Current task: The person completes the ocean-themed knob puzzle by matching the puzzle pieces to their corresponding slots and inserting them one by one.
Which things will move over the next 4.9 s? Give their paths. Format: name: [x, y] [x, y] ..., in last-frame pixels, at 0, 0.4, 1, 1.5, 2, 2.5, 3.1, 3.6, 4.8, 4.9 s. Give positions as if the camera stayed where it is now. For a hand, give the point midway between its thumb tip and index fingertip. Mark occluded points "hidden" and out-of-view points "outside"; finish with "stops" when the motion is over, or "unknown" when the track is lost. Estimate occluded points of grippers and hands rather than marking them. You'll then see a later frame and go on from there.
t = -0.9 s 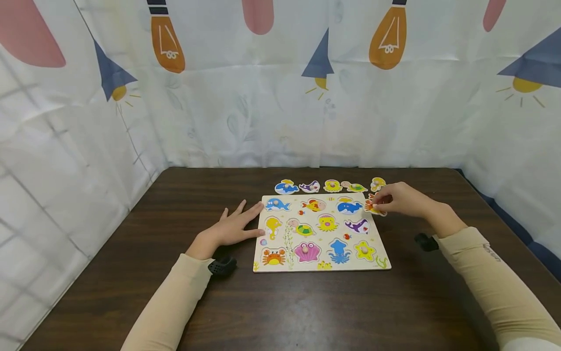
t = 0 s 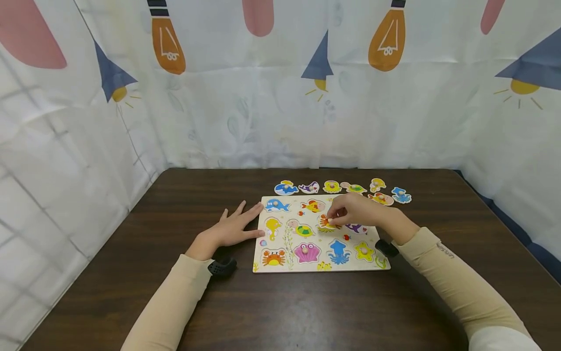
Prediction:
orange crab puzzle piece: [330, 222] [316, 227] [301, 238] [286, 246] [275, 254] stops
right hand: [322, 226] [308, 231] [292, 242] [276, 251] [266, 258] [262, 261] [260, 262] [261, 261] [267, 254] [271, 251]

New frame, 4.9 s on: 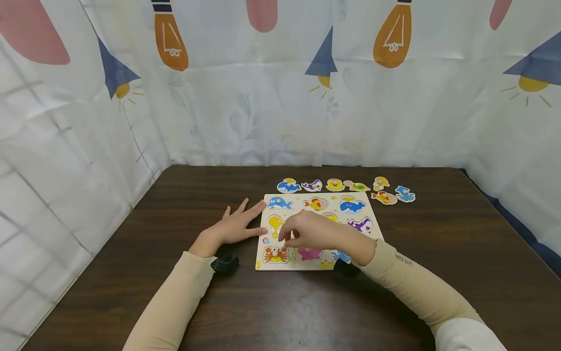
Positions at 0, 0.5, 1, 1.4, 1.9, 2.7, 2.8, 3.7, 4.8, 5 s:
red and yellow fish puzzle piece: [385, 198] [385, 198] [385, 198] [385, 198] [385, 198] [384, 197] [384, 197] [384, 193] [352, 191] [346, 192]
right hand: [273, 249] [304, 228] [341, 205] [366, 193] [377, 190] [377, 197] [377, 197] [378, 192] [343, 190] [336, 192]

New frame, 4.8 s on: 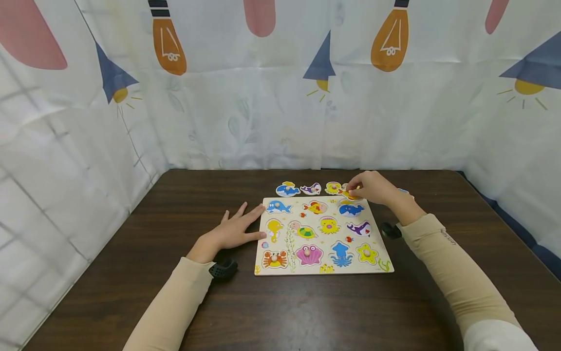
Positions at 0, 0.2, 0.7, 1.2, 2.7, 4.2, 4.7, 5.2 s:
red and yellow fish puzzle piece: [352, 194] [345, 195] [332, 197] [320, 204] [315, 207] stops
right hand: [342, 193] [335, 195] [321, 199] [310, 203] [304, 209] [341, 194] [369, 189] [392, 190]

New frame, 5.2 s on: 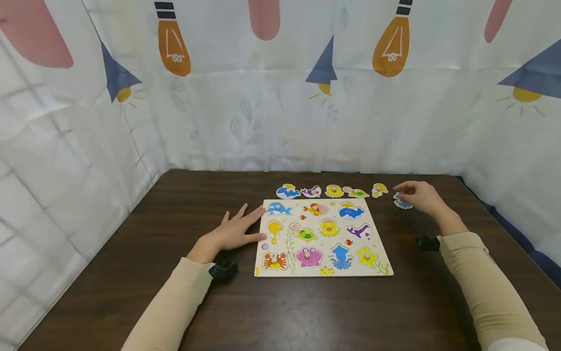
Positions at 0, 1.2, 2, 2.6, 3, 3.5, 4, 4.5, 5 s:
blue squid puzzle piece: [402, 201] [402, 201] [401, 199] [394, 205] [387, 210] [369, 222] [352, 238] [343, 252] [341, 255]
right hand: [391, 193] [398, 199] [396, 197] [388, 203] [379, 209] [359, 223] [344, 240] [335, 252] [331, 256]

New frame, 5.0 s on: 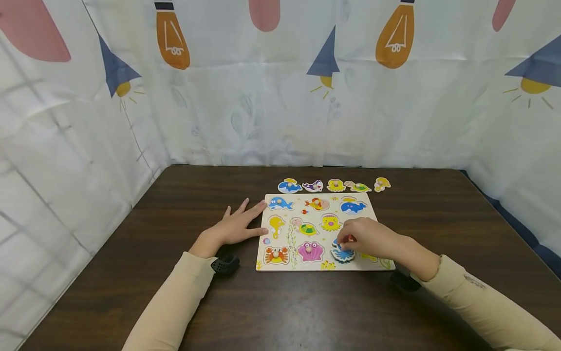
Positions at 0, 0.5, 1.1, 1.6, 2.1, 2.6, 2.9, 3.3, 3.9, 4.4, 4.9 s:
right hand: [332, 251] [331, 253] [332, 253] [332, 254] [332, 251] [351, 220] [368, 192] [376, 179] [379, 179] [375, 182] [374, 183]

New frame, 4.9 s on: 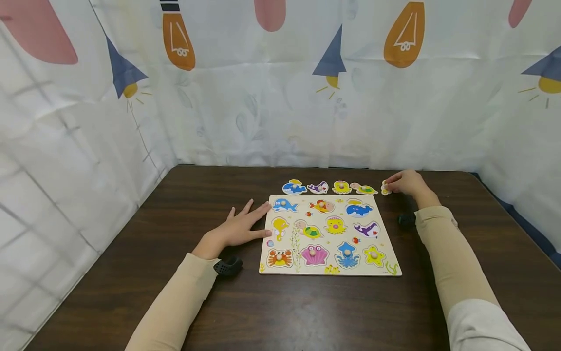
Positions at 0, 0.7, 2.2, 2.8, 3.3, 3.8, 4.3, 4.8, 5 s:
yellow seahorse puzzle piece: [387, 187] [391, 188] [369, 196] [338, 207] [312, 217] [295, 222] [285, 230] stops
right hand: [381, 186] [385, 184] [357, 194] [326, 207] [299, 217] [282, 221] [272, 229] [268, 229] [267, 230]

